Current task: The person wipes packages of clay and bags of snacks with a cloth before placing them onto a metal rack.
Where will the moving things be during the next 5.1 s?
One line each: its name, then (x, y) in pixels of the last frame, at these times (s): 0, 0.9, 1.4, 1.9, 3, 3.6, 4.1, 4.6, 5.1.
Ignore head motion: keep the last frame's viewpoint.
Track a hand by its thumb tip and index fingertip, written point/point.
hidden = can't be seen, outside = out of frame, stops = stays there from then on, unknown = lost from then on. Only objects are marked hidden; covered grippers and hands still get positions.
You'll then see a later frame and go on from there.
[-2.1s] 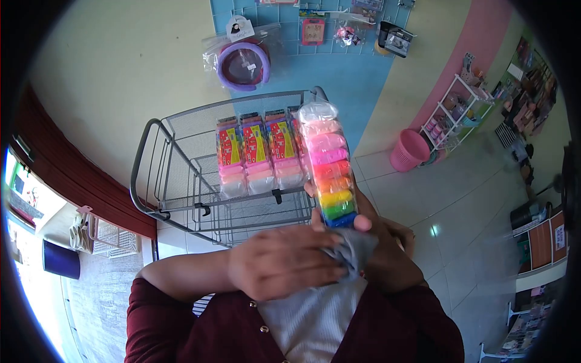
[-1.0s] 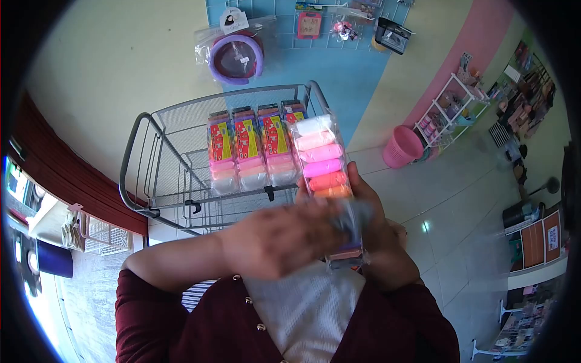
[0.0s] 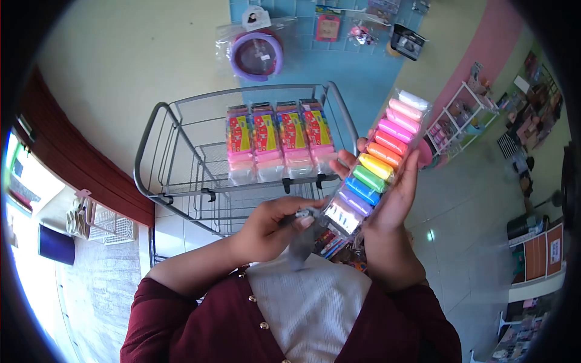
gray cloth: (301, 241) (174, 175) (185, 168) (185, 165) (152, 155) (157, 169) (178, 165) (210, 180) (187, 173)
rainbow clay pack: (377, 163) (196, 136) (210, 144) (212, 141) (192, 153) (197, 114) (218, 110) (292, 76) (304, 88)
rainbow clay pack: (240, 143) (240, 143) (240, 143) (240, 143) (240, 143) (240, 143) (240, 143) (236, 143) (212, 139)
left hand: (305, 222)/(321, 204) (185, 117)/(194, 130) (202, 132)/(201, 145) (202, 130)/(202, 140) (186, 133)/(191, 134) (185, 135)/(170, 97) (202, 127)/(196, 96) (241, 141)/(213, 146) (213, 151)/(198, 137)
right hand: (419, 152)/(376, 132) (219, 98)/(204, 117) (224, 187)/(222, 147) (232, 191)/(234, 150) (225, 141)/(204, 102) (219, 128)/(221, 94) (242, 130)/(240, 92) (316, 102)/(320, 88) (322, 120)/(330, 101)

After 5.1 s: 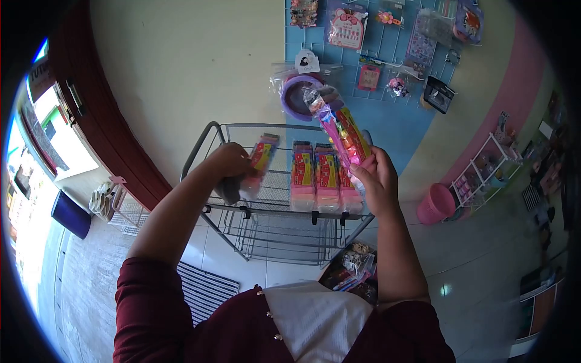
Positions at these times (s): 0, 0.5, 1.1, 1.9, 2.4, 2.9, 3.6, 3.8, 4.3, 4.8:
gray cloth: (229, 189) (213, 177) (227, 167) (231, 152) (227, 179) (220, 179) (209, 191) (218, 182) (234, 185) (243, 189)
rainbow clay pack: (342, 136) (342, 139) (340, 137) (352, 133) (337, 135) (275, 151) (253, 159) (255, 158) (260, 158) (262, 158)
rainbow clay pack: (259, 165) (254, 149) (259, 147) (259, 143) stops
left hand: (257, 176)/(244, 161) (236, 170)/(237, 146) (237, 151)/(248, 137) (247, 139)/(241, 130) (246, 165)/(241, 152) (245, 161)/(235, 130) (229, 163)/(228, 148) (229, 161)/(226, 146) (255, 169)/(257, 139) (264, 180)/(266, 147)
right hand: (353, 165)/(362, 149) (353, 167)/(361, 151) (352, 169)/(362, 151) (354, 166)/(366, 149) (349, 166)/(362, 146) (295, 171)/(303, 139) (277, 167)/(275, 146) (278, 168)/(272, 145) (306, 173)/(318, 140) (294, 213)/(290, 176)

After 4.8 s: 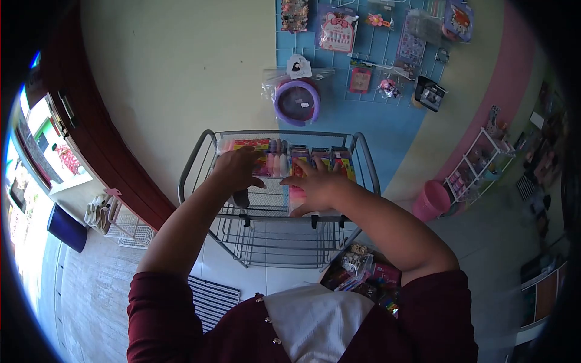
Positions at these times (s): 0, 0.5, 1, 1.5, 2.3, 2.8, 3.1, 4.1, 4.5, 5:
gray cloth: (241, 197) (241, 201) (242, 202) (242, 202) (324, 262) (337, 301) (344, 308) (408, 289) (387, 279) (326, 266)
rainbow clay pack: hidden hidden (391, 306) (391, 306) (391, 306) (391, 306) (394, 304) (405, 252) (404, 228) (382, 210)
left hand: (261, 187)/(261, 154) (262, 183)/(262, 156) (260, 184)/(262, 156) (258, 182)/(262, 154) (318, 254)/(319, 246) (352, 300)/(351, 298) (357, 304)/(353, 303) (393, 289)/(419, 279) (372, 266)/(405, 257) (322, 258)/(343, 256)
right hand: (294, 218)/(287, 182) (324, 216)/(301, 179) (336, 213)/(313, 178) (342, 214)/(313, 182) (423, 260)/(423, 260) (386, 307)/(393, 302) (392, 301)/(395, 292) (426, 247)/(409, 236) (431, 223)/(405, 211) (421, 203)/(391, 183)

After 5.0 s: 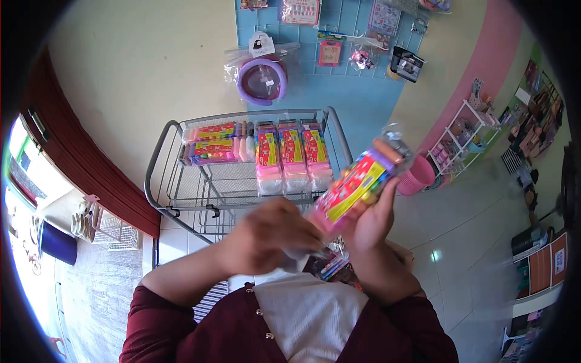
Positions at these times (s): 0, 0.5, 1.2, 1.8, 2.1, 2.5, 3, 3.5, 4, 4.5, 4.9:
gray cloth: (295, 257) (217, 194) (219, 202) (233, 198) (231, 193) (240, 197) (228, 204) (214, 200) (208, 193) (209, 202) (220, 209)
rainbow clay pack: (358, 189) (288, 164) (284, 189) (284, 189) (286, 186) (286, 188) (280, 190) (276, 189) (280, 173) (277, 183) (304, 199)
left hand: (290, 249)/(313, 246) (250, 177)/(247, 161) (252, 210)/(246, 177) (260, 210)/(256, 183) (259, 203)/(253, 183) (264, 212)/(269, 174) (254, 211)/(258, 176) (238, 213)/(244, 177) (235, 181)/(237, 150) (240, 179)/(243, 175) (245, 199)/(248, 176)
right hand: (400, 180)/(364, 159) (338, 170)/(344, 114) (331, 198)/(319, 170) (316, 202)/(321, 179) (314, 199)/(324, 180) (311, 192)/(314, 172) (313, 205)/(312, 169) (315, 210)/(312, 165) (329, 182)/(326, 155) (331, 201)/(321, 169) (343, 221)/(343, 175)

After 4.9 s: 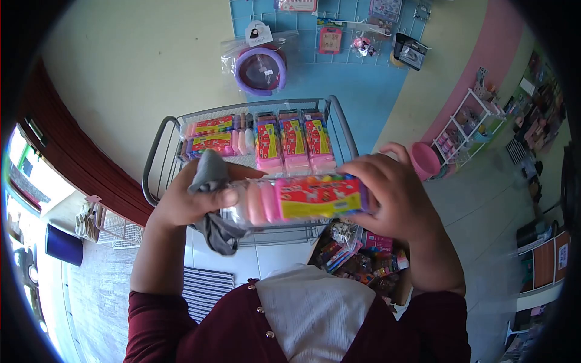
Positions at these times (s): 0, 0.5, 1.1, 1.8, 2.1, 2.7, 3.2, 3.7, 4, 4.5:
gray cloth: (216, 209) (240, 235) (313, 272) (373, 209) (375, 233) (385, 234) (412, 256) (393, 268) (381, 275) (338, 248)
rainbow clay pack: (304, 198) (404, 259) (392, 276) stops
clear bag of pale snack chips: (345, 232) (345, 232) (348, 232) (375, 254) (382, 258) (381, 239) (385, 237) (390, 256) (378, 252) (363, 266)
left hand: (242, 198)/(246, 172) (245, 250)/(245, 243) (329, 273)/(323, 264) (361, 243)/(380, 230) (373, 259)/(381, 235) (377, 244)/(395, 234) (373, 273)/(393, 268) (366, 286)/(364, 278) (373, 268)/(388, 258) (342, 243)/(345, 237)
right hand: (348, 217)/(347, 169) (392, 282)/(405, 275) (360, 248)/(371, 246) (401, 241)/(384, 227) (417, 245)/(401, 227) (403, 233)/(374, 226) (388, 244)/(366, 241) (393, 242)/(375, 225) (378, 253)/(362, 244) (383, 260)/(360, 254)

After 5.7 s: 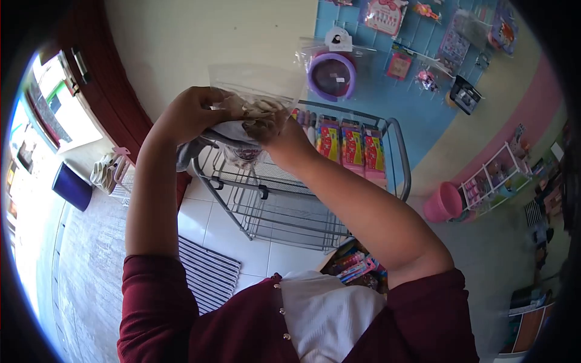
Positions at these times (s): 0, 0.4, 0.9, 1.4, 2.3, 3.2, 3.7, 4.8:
gray cloth: (204, 143) (188, 165) (190, 179) (206, 174) (175, 186) (314, 272) (417, 289) (382, 283)
clear bag of pale snack chips: (250, 123) (235, 139) (237, 146) (247, 145) (220, 161) (238, 158) stops
clear bag of golden snacks: (372, 239) (372, 239) (372, 239) (372, 239) (372, 239) (410, 244) (405, 289) (404, 264)
left hand: (239, 112)/(228, 103) (209, 133)/(204, 129) (207, 158)/(205, 140) (215, 152)/(208, 132) (173, 147)/(173, 141) (348, 255)/(338, 262) (402, 291)/(407, 277) (379, 304)/(397, 298)
right hand: (242, 133)/(253, 105) (235, 161)/(241, 136) (246, 176)/(252, 144) (279, 179)/(286, 143) (372, 270)/(378, 272) (440, 244)/(437, 242) (412, 283)/(396, 277) (422, 277)/(394, 257)

